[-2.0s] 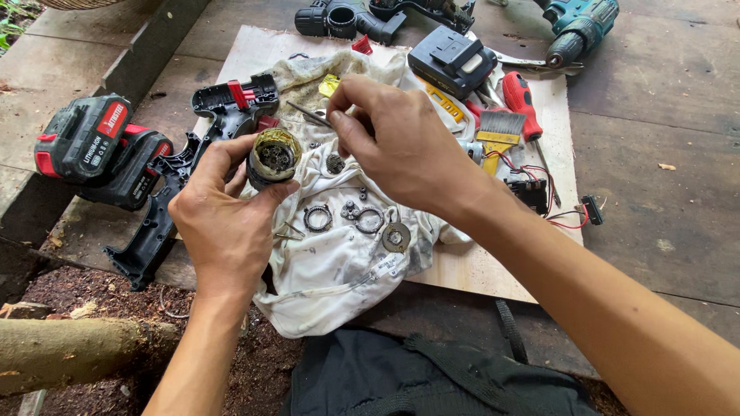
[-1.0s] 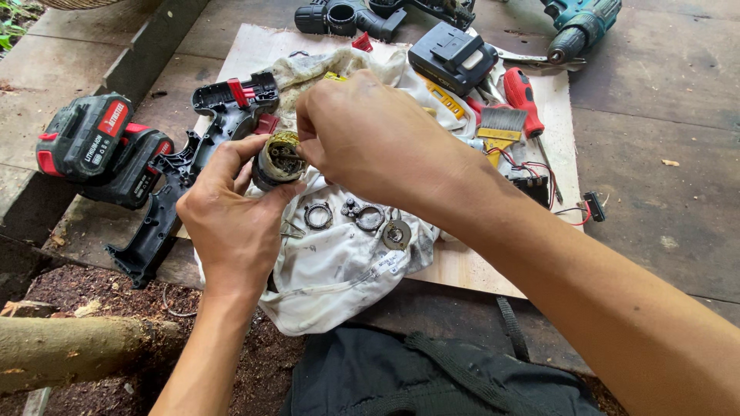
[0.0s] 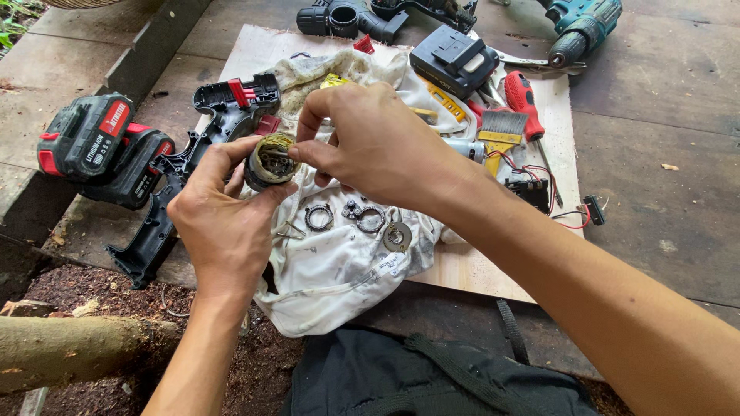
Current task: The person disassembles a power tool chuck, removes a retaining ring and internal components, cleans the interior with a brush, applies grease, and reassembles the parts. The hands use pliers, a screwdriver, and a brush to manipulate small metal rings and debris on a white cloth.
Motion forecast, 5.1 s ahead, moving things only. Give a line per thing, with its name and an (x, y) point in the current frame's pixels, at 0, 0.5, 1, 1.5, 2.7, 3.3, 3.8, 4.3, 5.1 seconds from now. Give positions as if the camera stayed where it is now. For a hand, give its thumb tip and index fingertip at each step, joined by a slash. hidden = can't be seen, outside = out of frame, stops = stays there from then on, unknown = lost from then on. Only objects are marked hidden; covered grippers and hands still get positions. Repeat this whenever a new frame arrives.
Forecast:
black and yellow screwdriver: (289, 155) (283, 158) hidden hidden hidden (282, 154) (277, 146) (341, 147) (419, 149)
right hand: (295, 150)/(313, 150) (296, 152)/(310, 142) (282, 146)/(303, 141) (283, 142)/(306, 123) (287, 152)/(305, 132) (293, 153)/(310, 141) (282, 147)/(299, 133) (322, 143)/(346, 113) (280, 159)/(274, 148)

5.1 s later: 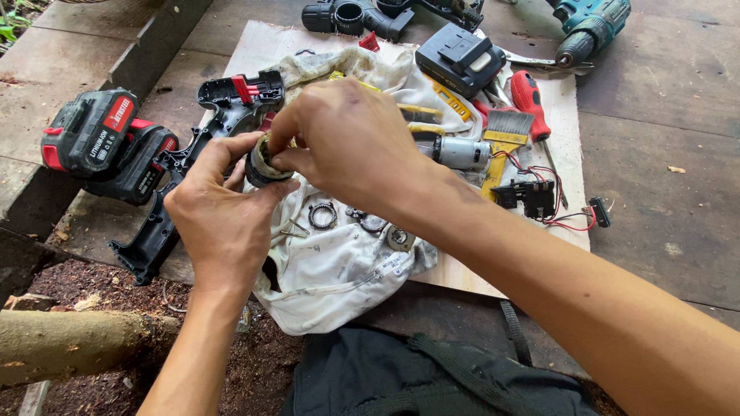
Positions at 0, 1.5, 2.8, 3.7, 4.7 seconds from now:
right hand: (284, 157)/(278, 146) (295, 164)/(286, 152) (300, 150)/(279, 142) (284, 163)/(274, 149) (294, 116)/(301, 109)

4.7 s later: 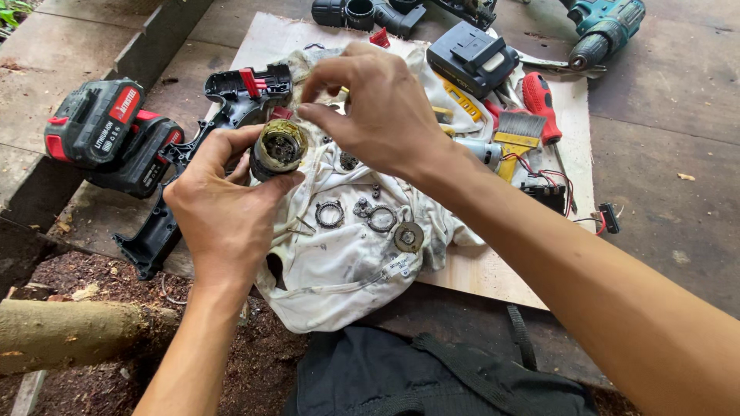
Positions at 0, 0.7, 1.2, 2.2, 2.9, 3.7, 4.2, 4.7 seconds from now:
greasy cylindrical gearbox and chuck housing: (279, 150) (277, 152) (273, 147) (262, 143) (272, 151) stops
black and yellow screwdriver: hidden hidden (381, 138) (327, 142) (303, 158) (299, 161) (305, 162) (293, 152)
left hand: (298, 166)/(271, 129) (299, 168)/(275, 129) (296, 163)/(268, 131) (290, 162)/(253, 131) (298, 168)/(266, 136) (289, 162)/(255, 135) (291, 163)/(257, 135) (293, 167)/(264, 138)
right hand: (305, 111)/(311, 105) (308, 142)/(286, 146) (387, 133)/(398, 115) (334, 123)/(315, 115) (296, 138)/(298, 133) (294, 136)/(292, 134) (299, 143)/(295, 145) (301, 143)/(303, 145)

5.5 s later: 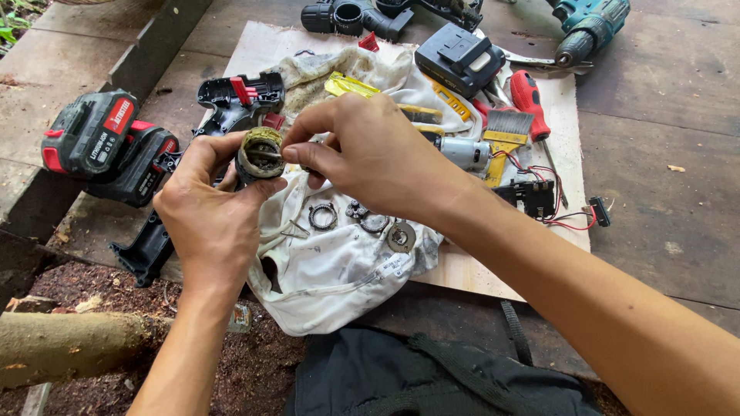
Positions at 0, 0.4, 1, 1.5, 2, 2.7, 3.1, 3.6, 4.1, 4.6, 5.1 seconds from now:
black and yellow screwdriver: (283, 159) (361, 112) hidden hidden hidden hidden hidden hidden (403, 158) stops
left hand: (284, 172)/(255, 138) (283, 171)/(255, 138) (291, 178)/(268, 141) (297, 179)/(276, 138) (289, 169)/(265, 136) stops
right hand: (288, 153)/(290, 150) (333, 123)/(344, 102) (297, 162)/(295, 146) (293, 160)/(285, 153) (301, 122)/(310, 110) (311, 116)/(312, 107) (293, 122)/(290, 107) (288, 133)/(290, 122) (337, 96)/(350, 96) (345, 132)/(344, 131) (324, 132)/(303, 130)

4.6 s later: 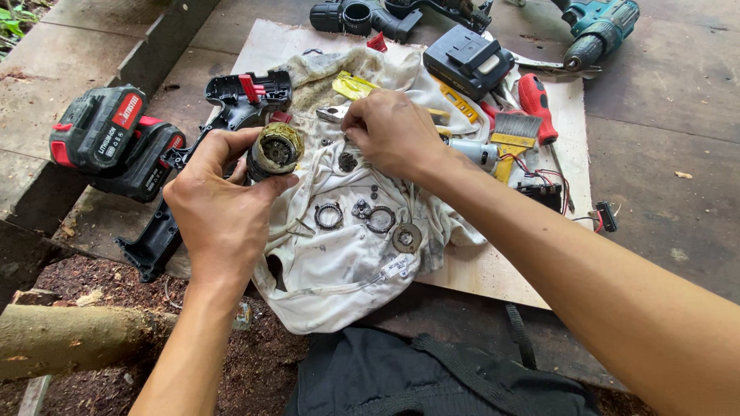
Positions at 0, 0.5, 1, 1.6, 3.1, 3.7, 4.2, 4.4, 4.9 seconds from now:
black and yellow screwdriver: (409, 160) (409, 160) (409, 160) (409, 160) (409, 160) (370, 138) (369, 126) (325, 146) (300, 154)
left hand: (294, 169)/(265, 135) (295, 166)/(269, 137) (295, 170)/(268, 135) (295, 175)/(276, 138) (287, 164)/(251, 143) (288, 163)/(253, 141) (285, 162)/(249, 140) (287, 164)/(250, 142) (290, 164)/(258, 141)
right hand: (350, 133)/(349, 132) (330, 133)/(309, 131) (324, 153)/(283, 149) (325, 153)/(287, 151) (313, 165)/(273, 136) (373, 137)/(387, 119) (365, 106)/(375, 86) (323, 122)/(329, 87) (294, 133)/(305, 91)

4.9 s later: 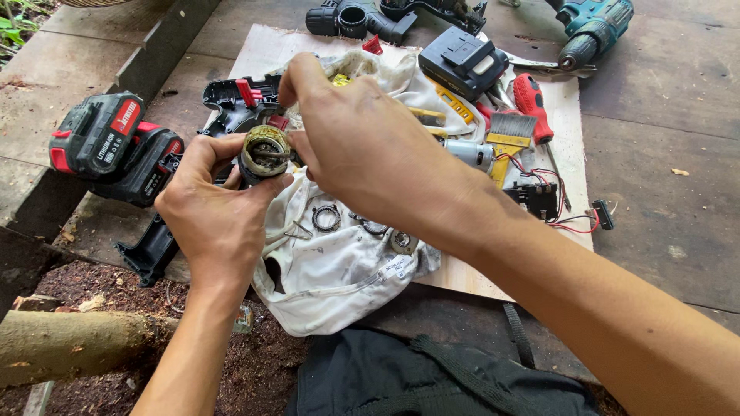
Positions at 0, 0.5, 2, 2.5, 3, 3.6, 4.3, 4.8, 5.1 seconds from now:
greasy cylindrical gearbox and chuck housing: (265, 155) (253, 151) (253, 154) (251, 157) (249, 152) (249, 147) (257, 155) (266, 162) (266, 157)
black and yellow screwdriver: (294, 156) (301, 157) (297, 155) (294, 156) (300, 152) (343, 95) (374, 124) (395, 145) (395, 145)
greasy metal ring gear: hidden hidden hidden hidden hidden hidden hidden (275, 152) (267, 122)
left hand: (287, 166)/(254, 143) (278, 162)/(241, 146) (280, 166)/(242, 147) (278, 171)/(241, 153) (275, 173)/(237, 127) (275, 173)/(248, 140) (283, 176)/(255, 138) (282, 167)/(240, 110) (288, 166)/(222, 104)
right hand: (290, 135)/(300, 94) (298, 132)/(307, 106) (297, 127)/(310, 93) (281, 131)/(288, 97) (286, 125)/(293, 93) (349, 87)/(352, 68) (280, 167)/(263, 146) (273, 190)/(281, 161) (280, 135)/(290, 124)

